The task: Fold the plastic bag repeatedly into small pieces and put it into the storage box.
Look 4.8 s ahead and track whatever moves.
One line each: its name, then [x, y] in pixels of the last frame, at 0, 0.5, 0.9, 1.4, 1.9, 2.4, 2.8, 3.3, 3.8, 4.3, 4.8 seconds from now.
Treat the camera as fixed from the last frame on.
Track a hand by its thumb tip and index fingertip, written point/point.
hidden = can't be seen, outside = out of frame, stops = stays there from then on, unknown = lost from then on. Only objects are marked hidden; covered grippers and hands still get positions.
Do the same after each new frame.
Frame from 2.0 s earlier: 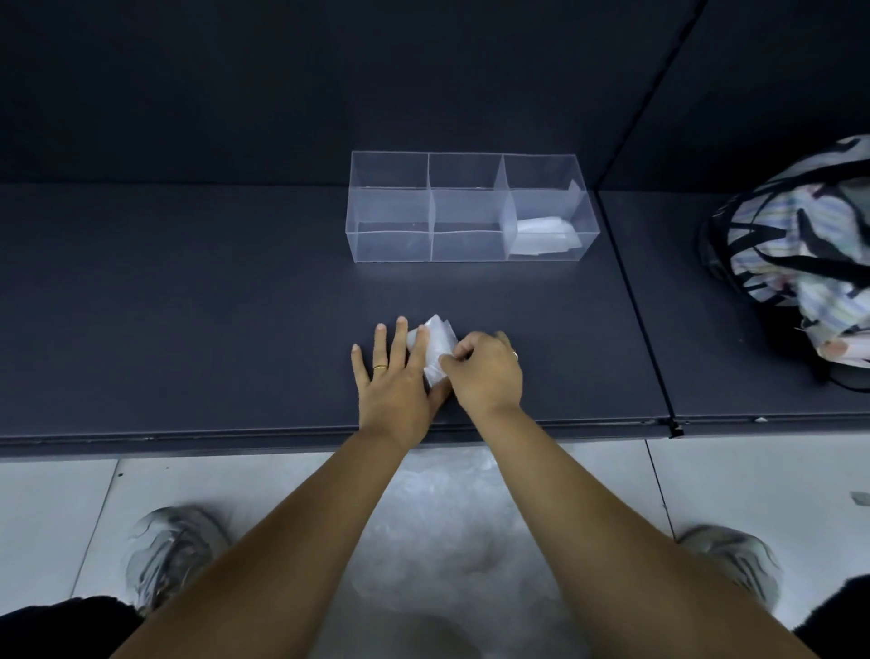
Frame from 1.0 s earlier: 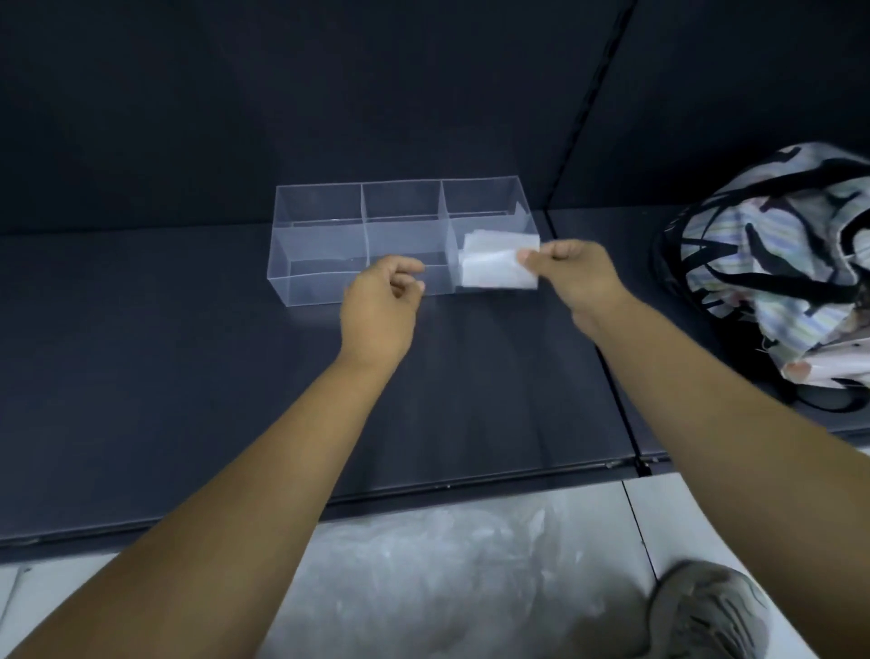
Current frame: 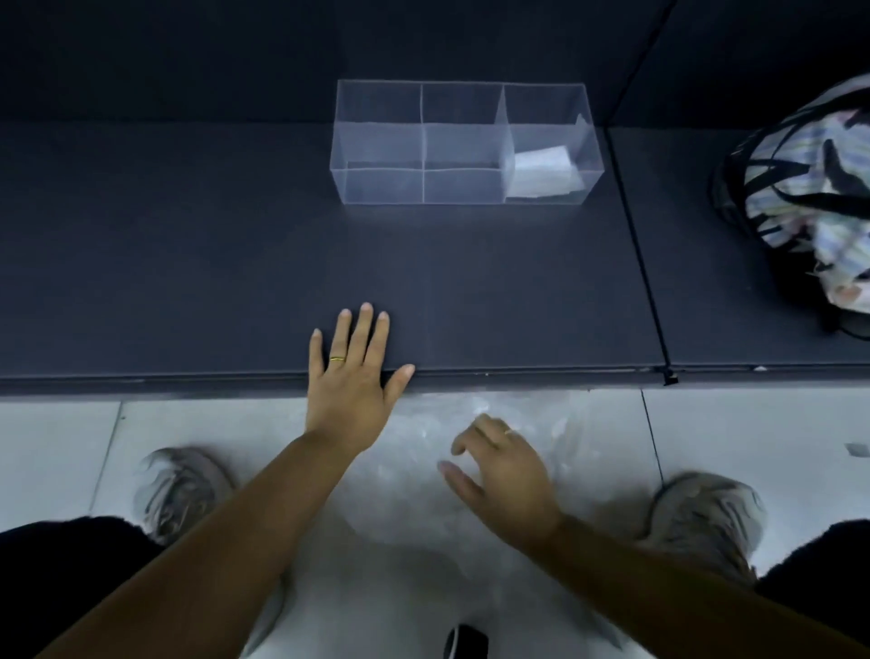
translucent plastic bag: hidden hidden hidden [483, 395] [447, 357] [474, 354] [513, 359] [431, 348] [517, 372] [445, 351] [414, 346]
left hand: [408, 363]/[377, 312] [406, 361]/[380, 309] [406, 362]/[380, 310] [439, 319]/[446, 324] [391, 299]/[396, 315] [429, 285]/[380, 228] [452, 303]/[456, 324] [393, 266]/[403, 313] [361, 228]/[358, 256] [401, 237]/[401, 242] [347, 265]/[345, 271]
right hand: [439, 456]/[453, 446] [466, 460]/[477, 445] [457, 446]/[470, 452] [543, 325]/[537, 366] [467, 420]/[480, 306] [537, 288]/[510, 309] [586, 281]/[561, 317] [501, 339]/[515, 296] [574, 240]/[574, 277] [573, 339]/[567, 337] [543, 327]/[550, 310]

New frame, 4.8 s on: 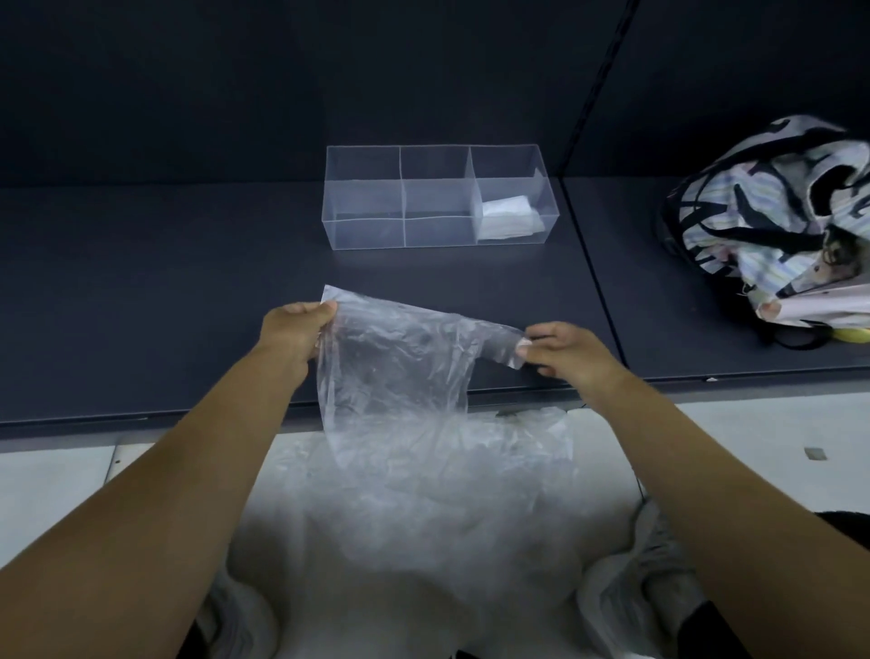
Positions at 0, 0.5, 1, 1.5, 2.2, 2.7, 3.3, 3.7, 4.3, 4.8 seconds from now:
translucent plastic bag: [401, 374] [383, 363] [378, 364] [403, 336] [390, 335] [399, 330] [399, 331] [411, 330] [409, 326] [405, 334]
left hand: [338, 303]/[336, 308] [326, 295]/[322, 298] [319, 299]/[317, 304] [336, 277]/[333, 279] [331, 361]/[334, 388] [323, 368]/[319, 377] [324, 371]/[320, 383] [340, 378]/[339, 397] [383, 357]/[358, 315] [387, 303]/[365, 268]
right hand: [515, 351]/[521, 335] [563, 296]/[557, 292] [488, 334]/[504, 339] [548, 265]/[556, 256] [463, 433]/[473, 394] [542, 365]/[552, 374] [555, 351]/[558, 384] [576, 350]/[574, 367] [400, 353]/[418, 312] [404, 304]/[413, 267]

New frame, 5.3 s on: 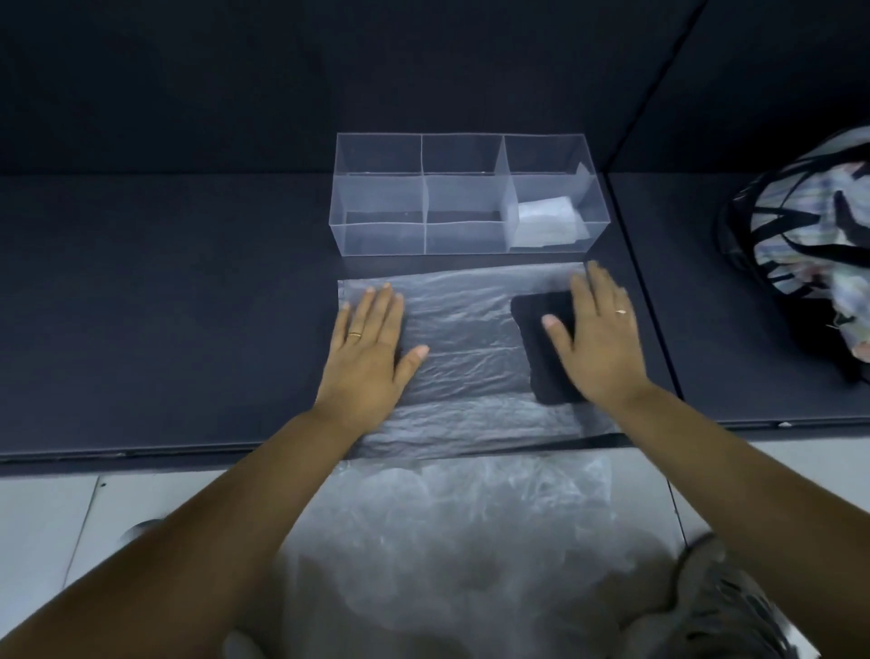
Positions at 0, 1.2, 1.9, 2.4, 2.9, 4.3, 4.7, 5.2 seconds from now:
translucent plastic bag: [446, 360] [424, 332] [432, 334] [431, 334] [431, 330] [469, 360] [479, 361] [488, 357]
left hand: [423, 344]/[396, 292] [345, 308]/[340, 317] [428, 349]/[405, 301] [436, 358]/[393, 299] [469, 390]/[445, 327] [389, 358]/[391, 336] [472, 408]/[448, 348] [479, 410]/[453, 349]
right hand: [547, 314]/[575, 273] [577, 283]/[586, 308] [544, 275]/[556, 264] [505, 311]/[537, 265] [507, 364]/[504, 366] [526, 351]/[542, 369] [506, 352]/[499, 312] [611, 338]/[615, 315]

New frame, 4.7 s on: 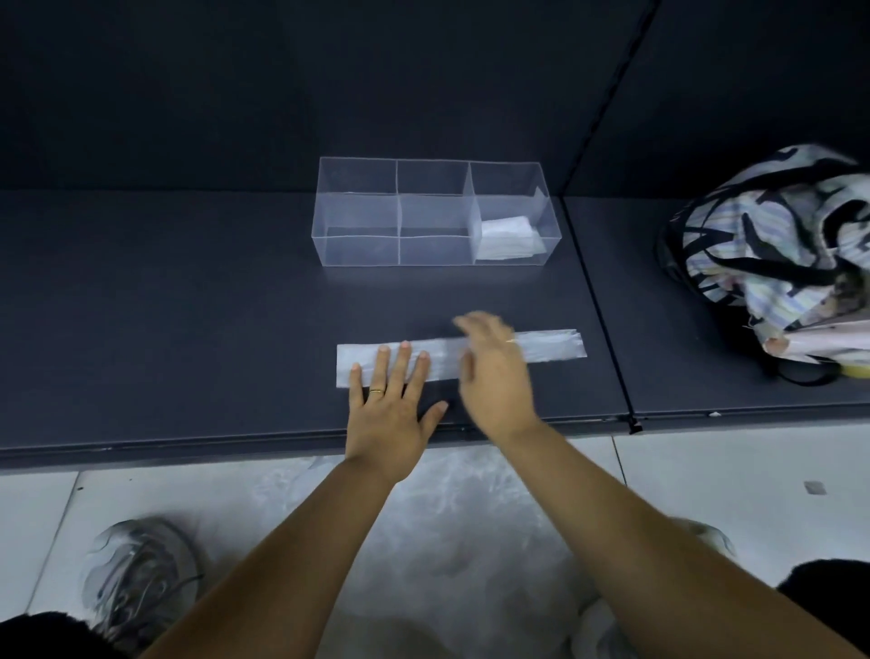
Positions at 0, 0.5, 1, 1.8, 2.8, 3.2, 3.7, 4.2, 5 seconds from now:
translucent plastic bag: [446, 359] [455, 357] [459, 366] [460, 373] [447, 371] [440, 365] [443, 365] [441, 360] [436, 354]
left hand: [439, 400]/[419, 348] [444, 401]/[423, 349] [436, 400]/[422, 352] [554, 444]/[534, 368] [417, 336]/[420, 344] [393, 329]/[396, 332] [479, 417]/[476, 386] [436, 342]/[444, 348] [436, 379]/[420, 331]
right hand: [470, 350]/[463, 315] [565, 340]/[569, 320] [565, 375]/[569, 364] [576, 406]/[576, 419] [495, 389]/[494, 383] [484, 386]/[487, 377] [488, 392]/[486, 384] [463, 372]/[463, 363] [441, 363]/[463, 355]

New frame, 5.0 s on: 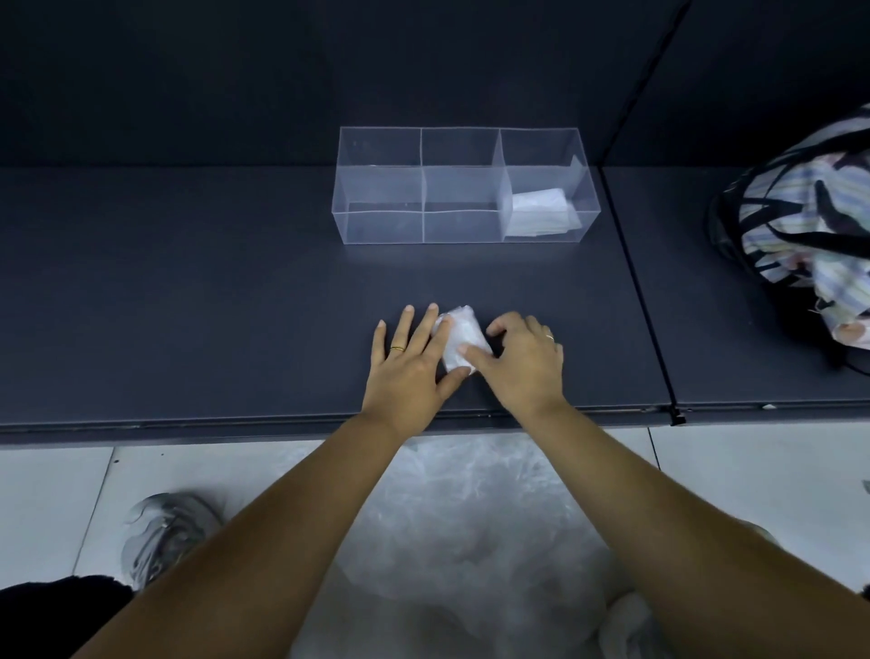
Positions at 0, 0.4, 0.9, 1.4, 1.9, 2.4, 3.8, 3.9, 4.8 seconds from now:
translucent plastic bag: [462, 337] [462, 339] [470, 344] [517, 289] [538, 205] stops
translucent plastic bag: hidden hidden hidden hidden hidden hidden [514, 409] [498, 405] [492, 433]
left hand: [462, 364]/[445, 312] [466, 364]/[438, 306] [487, 351]/[421, 294] [507, 268]/[506, 267] [484, 248]/[463, 196] [425, 353]/[397, 303] [445, 335]/[457, 372] [432, 328]/[440, 370] [491, 369]/[473, 308]
right hand: [467, 347]/[490, 338] [501, 334]/[507, 338] [486, 346]/[493, 325] [531, 283]/[528, 293] [557, 189]/[568, 196] [523, 244]/[535, 234] [631, 300]/[636, 305] [585, 334]/[593, 301] [521, 338]/[524, 348]

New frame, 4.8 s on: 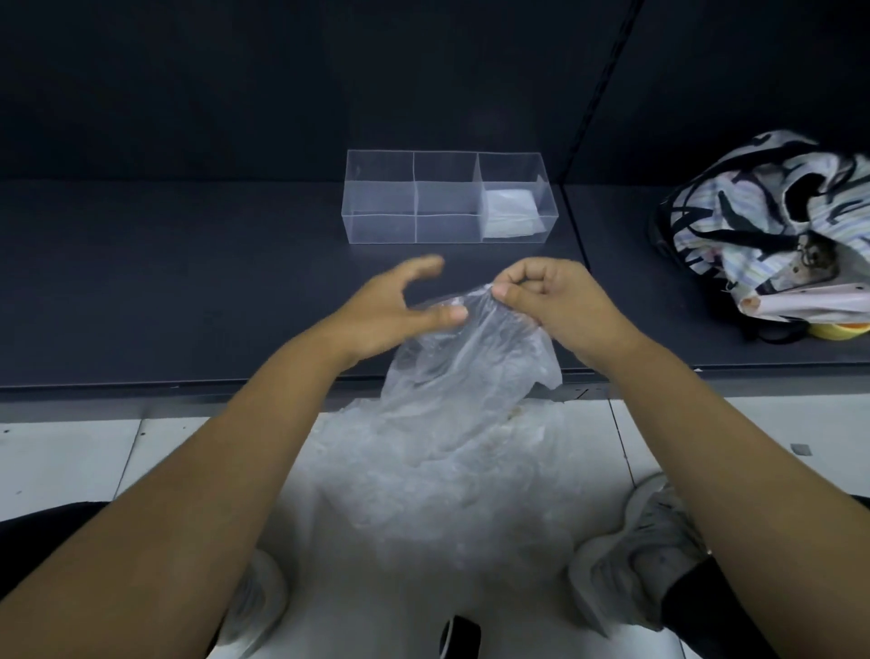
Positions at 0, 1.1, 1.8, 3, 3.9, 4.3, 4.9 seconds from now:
translucent plastic bag: [469, 360] [470, 356] [409, 330] [405, 341] [413, 339] [413, 331] [405, 334]
left hand: [466, 305]/[455, 275] [481, 270]/[477, 260] [356, 267]/[359, 274] [342, 282]/[345, 284] [363, 370]/[352, 396] [345, 368]/[343, 375] [331, 376]/[331, 383]
right hand: [488, 289]/[490, 296] [470, 261]/[474, 253] [521, 314]/[530, 323] [542, 283]/[552, 275] [439, 406]/[467, 386] [577, 345]/[573, 346] [567, 352]/[570, 360]

